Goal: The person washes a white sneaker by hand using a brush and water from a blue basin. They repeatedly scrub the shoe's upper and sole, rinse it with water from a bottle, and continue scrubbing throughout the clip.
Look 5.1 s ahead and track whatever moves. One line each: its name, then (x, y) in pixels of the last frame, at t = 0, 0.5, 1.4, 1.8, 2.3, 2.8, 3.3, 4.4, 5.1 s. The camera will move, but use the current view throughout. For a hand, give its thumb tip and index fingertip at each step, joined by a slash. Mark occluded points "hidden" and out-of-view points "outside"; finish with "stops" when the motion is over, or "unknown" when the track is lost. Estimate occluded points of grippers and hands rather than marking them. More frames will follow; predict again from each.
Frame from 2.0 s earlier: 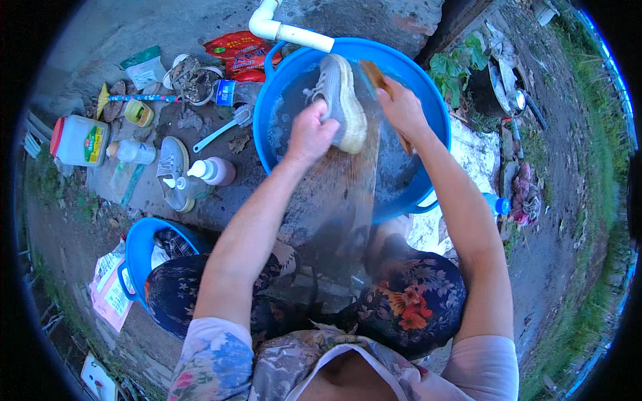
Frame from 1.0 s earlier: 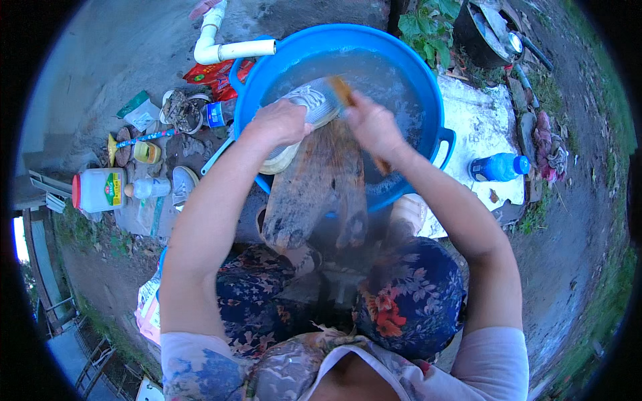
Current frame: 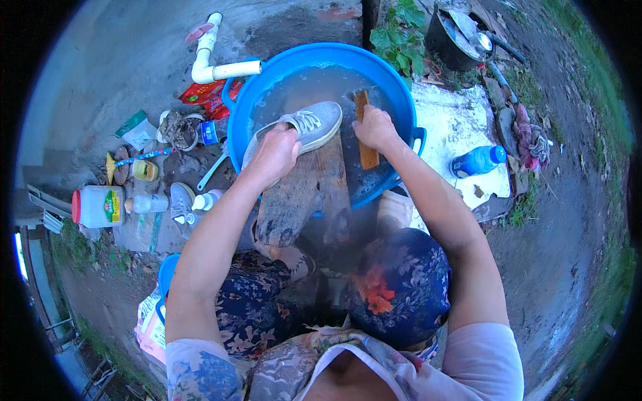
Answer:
light gray sneaker: (299, 132) (298, 138) (276, 126) (269, 132) (270, 132) (274, 131) (298, 150) (293, 142) (293, 151)
wooden scrub brush: (366, 129) (361, 148) stops
blue detergent bottle: (478, 161) (478, 161) (384, 75) (313, 88) (313, 73) (327, 72) (333, 112) (395, 99) (383, 107)
left hand: (298, 148)/(294, 132) (294, 130)/(298, 123) (247, 112)/(273, 95) (246, 116)/(272, 96) (251, 116)/(275, 97) (261, 115)/(283, 100) (329, 142)/(337, 135) (326, 140)/(326, 129) (280, 121)/(294, 123)
right hand: (354, 124)/(366, 110) (458, 175)/(482, 176) (442, 84)/(417, 40) (377, 65)/(344, 46) (380, 53)/(351, 33) (389, 58)/(364, 39) (397, 87)/(368, 71) (432, 97)/(422, 77) (413, 109)/(401, 84)

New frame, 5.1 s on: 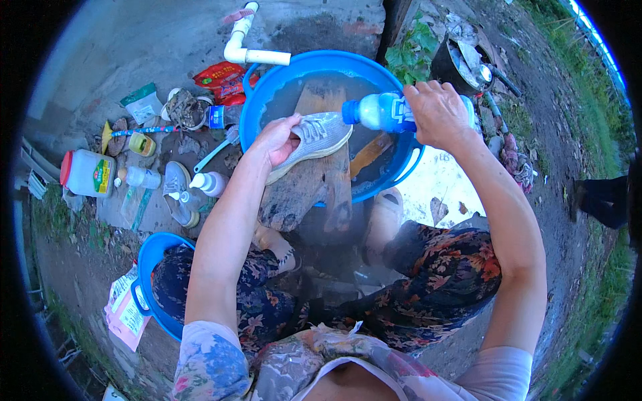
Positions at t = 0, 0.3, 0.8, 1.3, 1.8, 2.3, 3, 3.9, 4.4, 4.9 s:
light gray sneaker: (307, 143) (306, 146) (304, 149) (302, 152) (304, 158) (290, 155) (291, 155) (300, 153) (301, 150) (307, 142)
blue detergent bottle: (401, 113) (401, 118) (396, 113) (382, 124) (389, 121) (351, 136) (346, 129) (369, 116) (377, 109) (393, 108)
left hand: (299, 113)/(312, 118) (316, 123)/(321, 128) (312, 131)/(317, 126) (306, 124)/(315, 126) (305, 155)/(312, 148) (273, 159)/(283, 146) (268, 154)/(279, 132) (296, 184)/(299, 166) (293, 184)/(298, 173) (301, 174)/(295, 163)
right hand: (422, 123)/(415, 99) (419, 126)/(410, 103) (416, 121)/(407, 100) (401, 129)/(390, 105) (410, 128)/(398, 105) (378, 133)/(358, 113) (375, 128)/(357, 111) (396, 119)/(378, 98) (401, 115)/(392, 97) (417, 124)/(411, 99)

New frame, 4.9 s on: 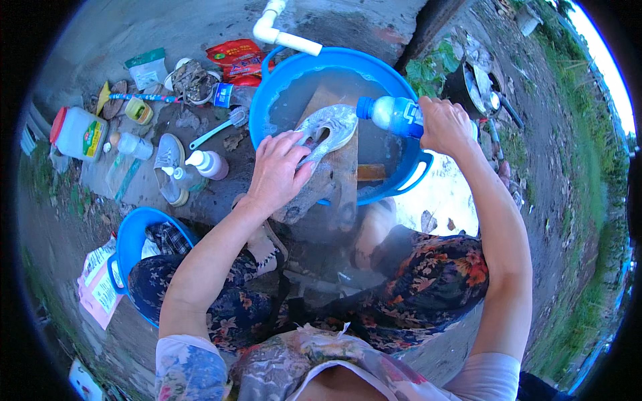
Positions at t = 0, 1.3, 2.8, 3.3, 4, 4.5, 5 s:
light gray sneaker: (321, 135) (326, 136) (305, 139) (319, 136) (313, 139) (313, 136) (322, 125)
wooden scrub brush: (368, 172) (368, 172) (384, 128) (397, 122) (391, 125) (391, 127) (391, 120)
blue detergent bottle: (409, 118) (477, 210) stops
left hand: (309, 166)/(305, 155) (322, 139)/(315, 135) (394, 120)/(381, 123) (322, 131)/(296, 139) (282, 139)/(295, 137) (334, 127)/(304, 131) (320, 98)/(325, 100)
right hand: (430, 137)/(429, 113) (460, 218)/(464, 213) (386, 152)/(390, 126) (394, 146)/(400, 146) (394, 149)/(398, 150) (392, 149)/(396, 148) (393, 135)/(394, 143)

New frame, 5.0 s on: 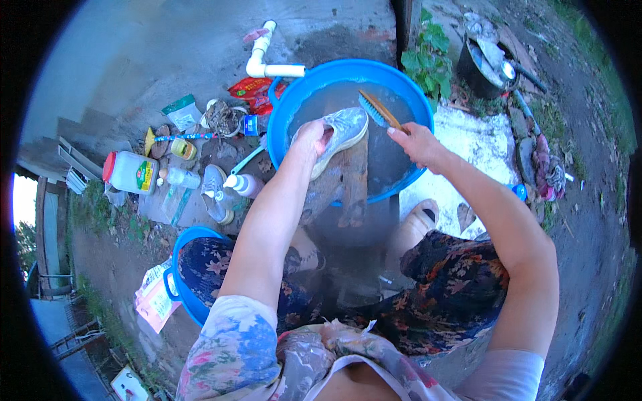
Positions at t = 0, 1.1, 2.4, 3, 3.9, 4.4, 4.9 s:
light gray sneaker: (333, 136) (300, 151) (320, 153) (308, 151) (317, 154) (311, 150) (306, 151)
wooden scrub brush: (387, 116) (318, 143) (318, 141) (323, 142) (306, 150) (358, 123) (337, 142)
left hand: (324, 113)/(331, 113) (297, 135)/(324, 127) (342, 146)/(332, 139) (334, 141)/(337, 140) (338, 149)/(342, 148) (325, 144)/(335, 139) (319, 144)/(331, 141)
right hand: (389, 130)/(399, 138) (323, 166)/(339, 140) (338, 162)/(333, 129) (332, 161)/(338, 134) (327, 175)/(324, 141) (358, 133)/(368, 133) (338, 164)/(356, 146)

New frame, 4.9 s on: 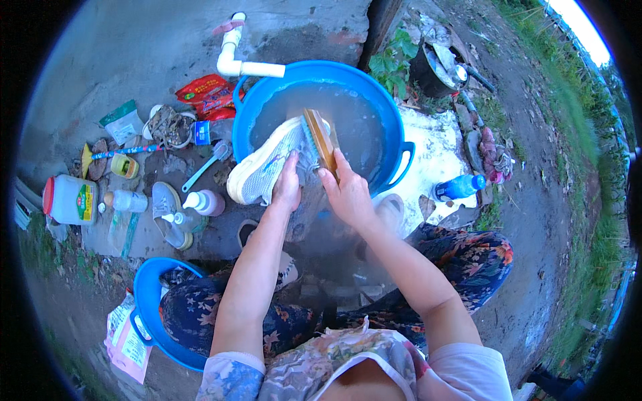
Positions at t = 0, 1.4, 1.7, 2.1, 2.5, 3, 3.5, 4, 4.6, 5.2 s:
wooden scrub brush: (324, 148) (327, 130) (324, 136) (312, 140) (289, 149) (318, 142) (299, 151) (327, 139) (307, 176) (304, 145)
left hand: (292, 150)/(302, 145) (265, 134)/(291, 123) (259, 136)/(288, 123) (252, 137)/(290, 123) stops
right hand: (324, 171)/(337, 150) (323, 152)/(341, 132) (324, 161)/(340, 137) (312, 166)/(327, 139) (298, 179)/(308, 147) (320, 167)/(335, 139) (307, 179)/(318, 150) (329, 162)/(343, 139) (315, 207)/(328, 174) (309, 175)/(322, 147)

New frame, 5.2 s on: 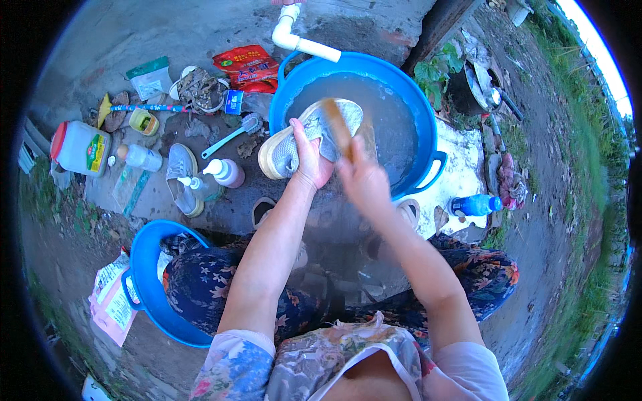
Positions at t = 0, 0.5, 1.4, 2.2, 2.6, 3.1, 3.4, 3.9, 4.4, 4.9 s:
light gray sneaker: (308, 136) (314, 142) (319, 138) (309, 137) (310, 135) (304, 130) (329, 154) (323, 158) (323, 151) (315, 153)
wooden scrub brush: (341, 133) (364, 111) (384, 130) (334, 149) (361, 136) (357, 127) (364, 138) (364, 149) (368, 140) (363, 151)
left hand: (288, 118)/(333, 111) (342, 138)/(344, 132) (338, 131)/(345, 129) (285, 118)/(334, 109) (285, 115)/(334, 108) (345, 135)/(337, 121) (329, 125)/(334, 124) (332, 136)/(334, 131) (329, 130)/(328, 125) (334, 128)/(338, 123)
right hand: (341, 164)/(358, 139) (366, 129)/(376, 103) (377, 148)/(391, 137) (344, 173)/(359, 143) (359, 161)/(375, 139) (356, 146)/(372, 131) (364, 169)/(375, 148) (365, 170)/(381, 152) (359, 165)/(378, 146) (372, 170)/(383, 156)

